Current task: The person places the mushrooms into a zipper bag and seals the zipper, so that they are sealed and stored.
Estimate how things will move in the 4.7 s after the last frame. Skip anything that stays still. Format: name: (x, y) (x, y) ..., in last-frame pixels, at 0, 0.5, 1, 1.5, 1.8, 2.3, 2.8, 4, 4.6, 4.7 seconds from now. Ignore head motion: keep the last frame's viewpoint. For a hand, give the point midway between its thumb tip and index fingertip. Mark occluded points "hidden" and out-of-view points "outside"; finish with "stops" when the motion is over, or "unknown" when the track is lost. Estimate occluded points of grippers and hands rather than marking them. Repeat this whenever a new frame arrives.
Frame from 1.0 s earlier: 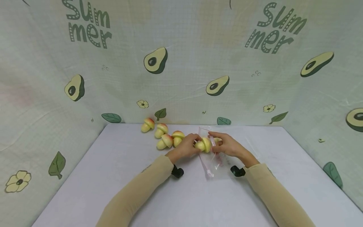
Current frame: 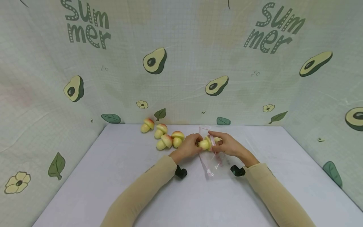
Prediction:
yellow toy mushroom: (219, 139) (220, 139) (220, 139) (225, 136) stops
left hand: (204, 146) (206, 146) (205, 145) (205, 145) (206, 145) (205, 144) (197, 145) (166, 140) (164, 142) (163, 143)

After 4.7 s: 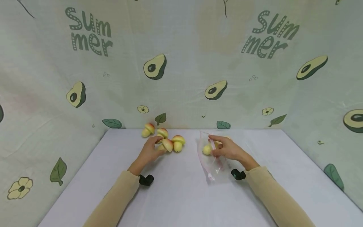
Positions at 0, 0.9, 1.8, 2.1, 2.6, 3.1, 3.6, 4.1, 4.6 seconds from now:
yellow toy mushroom: (166, 146) (166, 145) (166, 146) (166, 144) (167, 144) (173, 144) (177, 144) (187, 149) (194, 151)
left hand: (164, 146) (163, 147) (162, 146) (163, 145) (164, 144) (169, 144) (174, 145) (183, 149) (192, 151)

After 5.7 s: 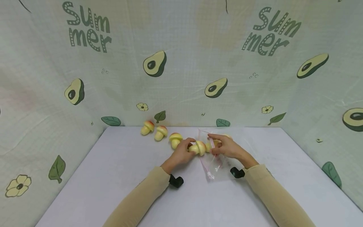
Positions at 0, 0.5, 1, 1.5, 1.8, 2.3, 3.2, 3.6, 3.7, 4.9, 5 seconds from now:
yellow toy mushroom: (212, 146) (216, 144) (217, 143) (217, 143) (217, 143) (217, 143) (218, 141) (219, 141) (219, 141) hidden hidden
yellow toy mushroom: (198, 148) (200, 148) (202, 147) (203, 147) (203, 147) (203, 147) (207, 146) (207, 146) (207, 146) (210, 146) (210, 146)
left hand: (196, 148) (198, 148) (200, 147) (201, 147) (201, 148) (198, 149) (204, 148) stops

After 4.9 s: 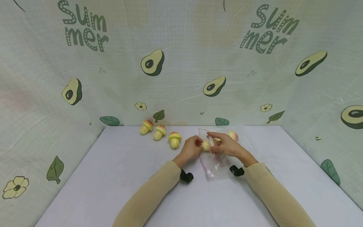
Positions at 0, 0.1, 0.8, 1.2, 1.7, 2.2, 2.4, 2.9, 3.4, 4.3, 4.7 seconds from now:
left hand: (204, 147) (203, 147) (205, 147) (203, 147) (200, 147) (194, 147) (191, 146) (184, 141) (175, 137) (178, 139) (178, 140)

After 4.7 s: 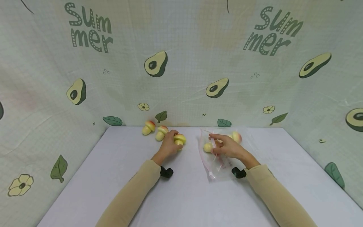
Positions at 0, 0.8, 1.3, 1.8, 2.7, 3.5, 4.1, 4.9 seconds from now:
yellow toy mushroom: (180, 141) (182, 144) (184, 145) (189, 147) (202, 155) (205, 156) (208, 156) (211, 157)
left hand: (180, 140) (181, 144) (183, 146) (188, 148) (202, 156) (205, 156) (208, 156) (212, 157)

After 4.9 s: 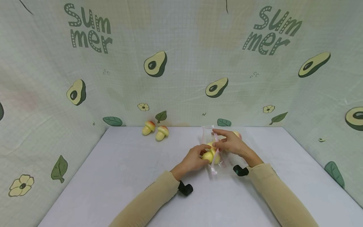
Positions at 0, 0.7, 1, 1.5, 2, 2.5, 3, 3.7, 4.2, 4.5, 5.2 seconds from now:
yellow toy mushroom: (211, 157) (212, 156) (213, 156) (215, 155) stops
left hand: (212, 156) (207, 157) (208, 156) (210, 155) (211, 154) (211, 155) (203, 152) (185, 146) (170, 137) (165, 134) (162, 133)

